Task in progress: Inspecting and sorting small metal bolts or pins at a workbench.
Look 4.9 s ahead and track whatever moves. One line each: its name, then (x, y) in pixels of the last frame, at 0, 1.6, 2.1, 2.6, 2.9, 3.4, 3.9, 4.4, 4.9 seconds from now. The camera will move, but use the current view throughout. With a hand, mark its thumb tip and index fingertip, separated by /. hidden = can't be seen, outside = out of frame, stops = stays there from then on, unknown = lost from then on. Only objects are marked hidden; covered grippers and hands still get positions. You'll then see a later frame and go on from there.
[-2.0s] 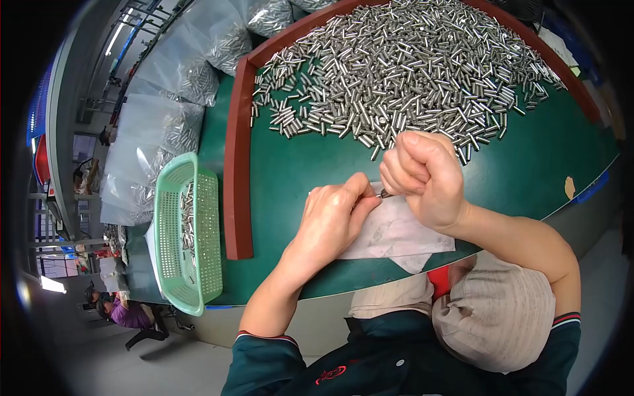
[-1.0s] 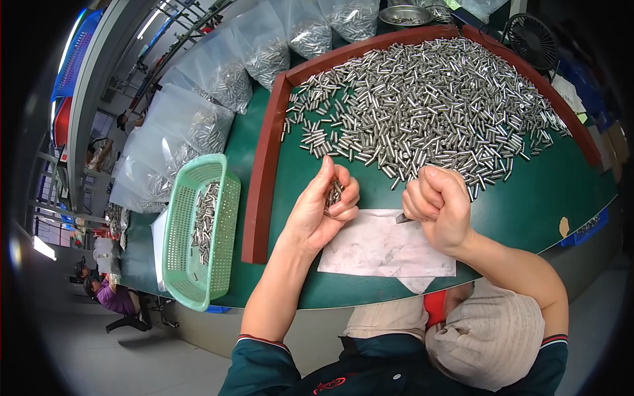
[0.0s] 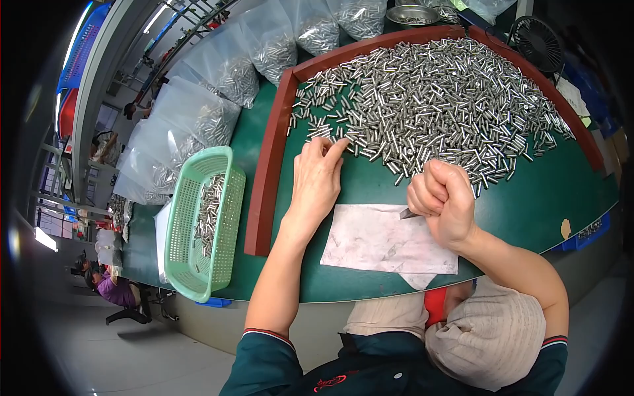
small steel pin: hidden (366, 185) (371, 180) (370, 183) (388, 205) (397, 218) (397, 217) (390, 204) (382, 189)
left hand: (335, 160)/(340, 144) (358, 187)/(358, 183) (366, 182)/(367, 184) (365, 180)/(368, 181) (383, 211)/(380, 206) (388, 222)/(387, 216) (388, 222)/(387, 215) (389, 220)/(387, 215) (379, 191)/(386, 189)

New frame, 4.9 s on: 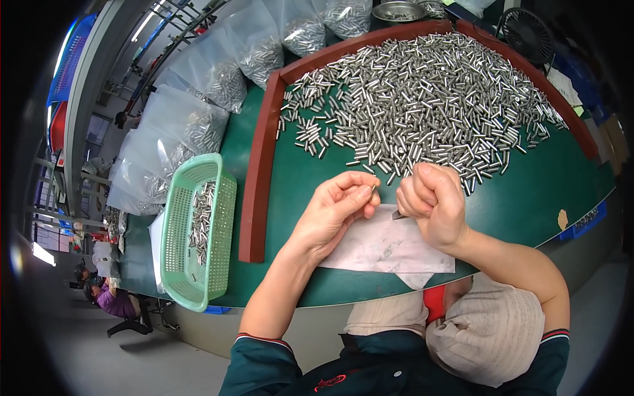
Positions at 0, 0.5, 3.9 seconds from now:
small steel pin: (373, 188) (360, 187) hidden
left hand: (370, 191)/(377, 188) (349, 168)/(363, 180) (333, 154)/(341, 158)

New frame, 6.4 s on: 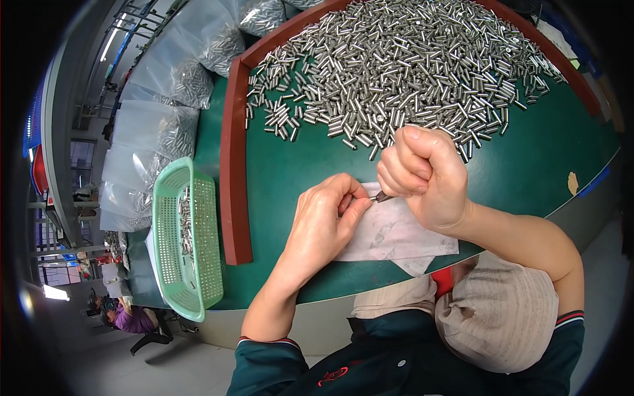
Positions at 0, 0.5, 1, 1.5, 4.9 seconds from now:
small steel pin: (372, 199) (370, 198) (373, 198) (332, 171) hidden
left hand: (363, 200)/(354, 200) (362, 199)/(353, 199) (362, 201)/(354, 201) (329, 165)/(336, 174) (345, 162)/(342, 163)

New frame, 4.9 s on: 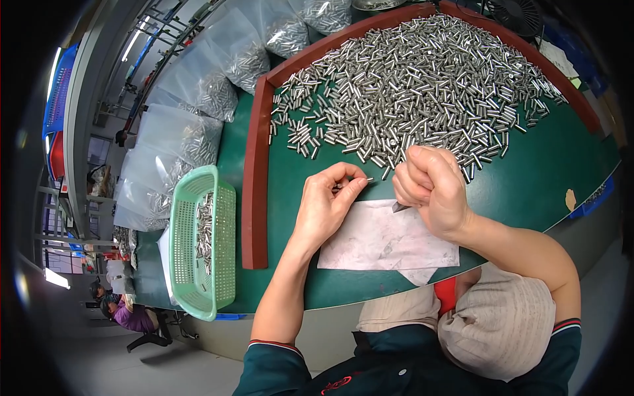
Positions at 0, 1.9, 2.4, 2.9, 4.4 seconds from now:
dark metal deburring blade: (399, 207) hidden (386, 209) stops
small steel pin: (368, 180) (381, 209) (383, 209) (370, 190) (357, 174)
left hand: (360, 182)/(357, 183) (373, 212)/(366, 212) (373, 213)/(366, 213) (364, 195)/(364, 198) (349, 172)/(358, 168)

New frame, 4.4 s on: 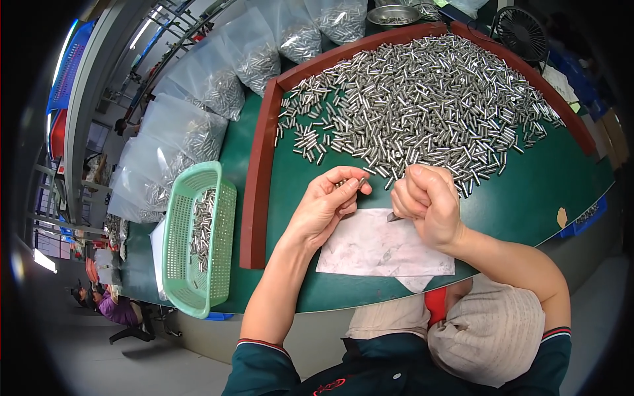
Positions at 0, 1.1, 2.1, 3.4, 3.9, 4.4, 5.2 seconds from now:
small steel pin: (362, 182) (379, 223) (384, 224) (361, 200) hidden hidden hidden
small steel pin: hidden (370, 171) (370, 171) (370, 171) (370, 171) (371, 185) (383, 218)
left hand: (355, 180)/(363, 177) (376, 226)/(367, 221) (379, 224)/(368, 225) (356, 195)/(366, 197) (347, 172)/(345, 197) (363, 192)/(355, 192) (372, 221)/(366, 220)

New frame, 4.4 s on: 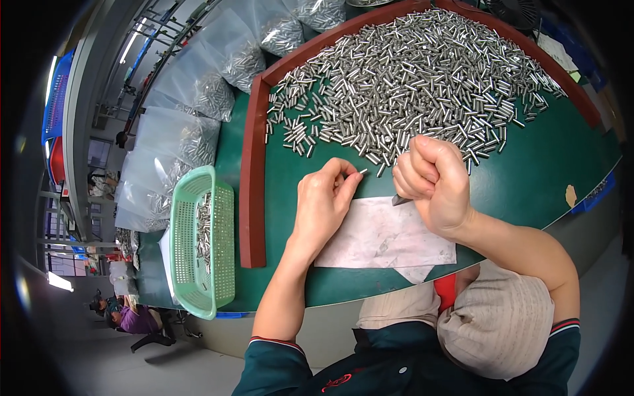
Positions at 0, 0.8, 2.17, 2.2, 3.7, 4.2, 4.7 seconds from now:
small steel pin: (363, 172) (377, 206) (351, 184) (349, 182) (350, 169) (349, 170) (343, 168)
left hand: (355, 181)/(348, 181) (367, 210)/(361, 209) (345, 184)/(344, 191) (343, 183)/(343, 190) (343, 169)/(347, 163) (343, 167)/(354, 161) (334, 160)/(350, 163)

